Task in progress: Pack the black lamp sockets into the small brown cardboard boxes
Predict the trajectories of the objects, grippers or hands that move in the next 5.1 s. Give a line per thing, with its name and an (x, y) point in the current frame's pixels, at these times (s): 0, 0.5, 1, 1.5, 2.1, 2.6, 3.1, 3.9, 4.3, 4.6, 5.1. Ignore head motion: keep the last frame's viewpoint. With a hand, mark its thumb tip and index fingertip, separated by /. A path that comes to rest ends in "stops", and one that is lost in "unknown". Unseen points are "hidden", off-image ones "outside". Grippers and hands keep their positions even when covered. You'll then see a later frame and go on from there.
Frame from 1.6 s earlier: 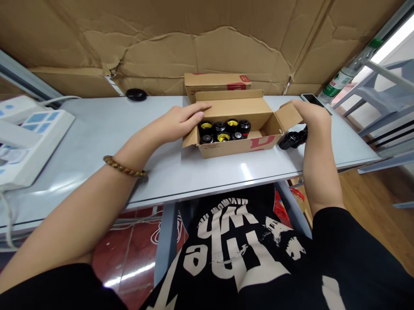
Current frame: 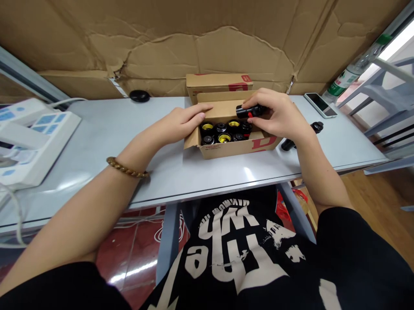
black lamp socket with red button: (251, 111) (253, 109) (253, 103) (254, 103) (256, 101) (256, 101) (255, 103) (258, 107) (257, 102) (256, 103) (263, 101)
right hand: (247, 120)/(242, 114) (248, 116)/(243, 113) (246, 113)/(239, 102) (247, 111)/(240, 102) (248, 110)/(242, 98) (247, 109)/(242, 98) (246, 111)/(243, 101) (248, 110)/(243, 109) (246, 111)/(242, 100) (246, 111)/(242, 101) (251, 110)/(254, 101)

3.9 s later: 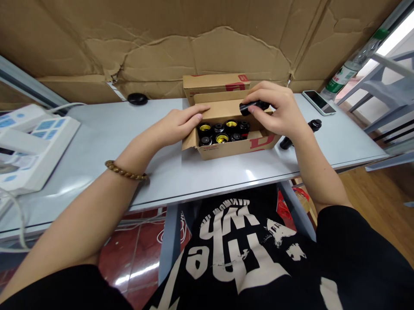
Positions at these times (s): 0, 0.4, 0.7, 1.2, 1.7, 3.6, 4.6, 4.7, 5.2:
black lamp socket with red button: (255, 106) (254, 102) (253, 103) (259, 100) (257, 126) (245, 135) stops
black lamp socket with red button: hidden hidden hidden hidden (298, 140) (302, 78) (257, 109) stops
right hand: (244, 110)/(240, 109) (243, 111)/(239, 100) (243, 111)/(239, 101) (248, 110)/(250, 100) (254, 132)/(252, 120) (296, 91)/(289, 65) (248, 122)/(246, 110) (247, 123)/(242, 110) (246, 121)/(241, 102)

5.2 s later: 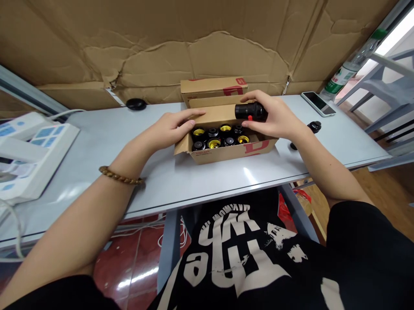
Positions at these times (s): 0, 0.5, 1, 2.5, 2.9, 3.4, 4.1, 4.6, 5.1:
black lamp socket with red button: (251, 112) (252, 111) (255, 106) (253, 107) (255, 101) (255, 101) (253, 105) (255, 104) (255, 102)
right hand: (243, 125)/(238, 106) (244, 121)/(238, 106) (243, 120)/(241, 98) (242, 115)/(241, 102) (242, 113)/(242, 94) (243, 109)/(243, 95) (242, 115)/(242, 99) stops

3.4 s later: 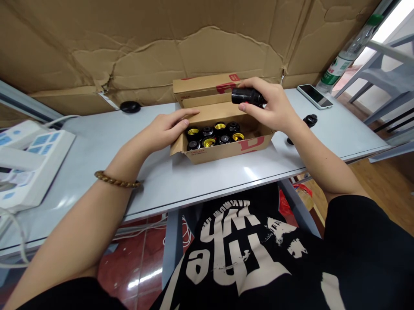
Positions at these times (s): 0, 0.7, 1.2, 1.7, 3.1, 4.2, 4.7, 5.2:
black lamp socket with red button: (248, 96) (246, 101) (247, 99) (248, 98) (248, 104) (247, 126) stops
black lamp socket with red button: (310, 121) (310, 121) (310, 121) (310, 121) (310, 121) (310, 121) (310, 121) (289, 116)
right hand: (236, 106)/(236, 92) (236, 112)/(235, 96) (235, 113)/(235, 94) (233, 110)/(235, 93) (236, 116)/(233, 102) (251, 132)/(245, 127) (274, 96)/(282, 90) unknown

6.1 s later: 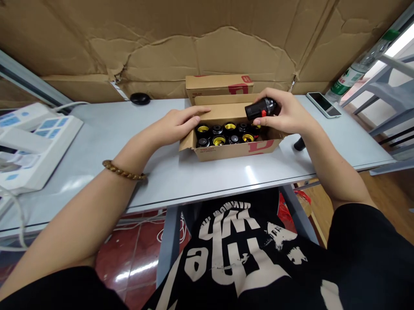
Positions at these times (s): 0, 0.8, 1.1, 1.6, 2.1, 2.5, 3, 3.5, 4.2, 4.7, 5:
black lamp socket with red button: (262, 108) (268, 104) (269, 102) (272, 106) (267, 104) (266, 110) (262, 109) (261, 112) (274, 118) (265, 130) (262, 133)
right hand: (249, 127)/(255, 109) (257, 115)/(255, 101) (253, 117)/(255, 101) (266, 101)/(258, 106) (250, 117)/(253, 103) (255, 114)/(251, 109) (249, 123)/(249, 108) (252, 121)/(247, 113) (262, 132)/(265, 119) (260, 138)/(258, 134) (259, 139)/(260, 132)

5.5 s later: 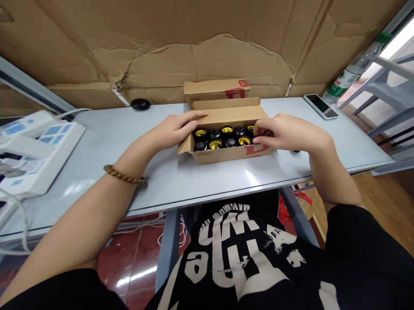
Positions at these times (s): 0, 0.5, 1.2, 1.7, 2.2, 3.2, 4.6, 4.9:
black lamp socket with red button: (297, 151) (297, 151) (297, 151) (303, 132) (267, 82) (249, 114) (258, 107) (261, 108)
right hand: (256, 141)/(261, 141) (259, 139)/(266, 138) (294, 113)/(298, 112) (298, 131)/(302, 130) (264, 100)/(259, 86) (244, 127)/(237, 108) (244, 118)/(241, 98) (249, 112)/(243, 99)

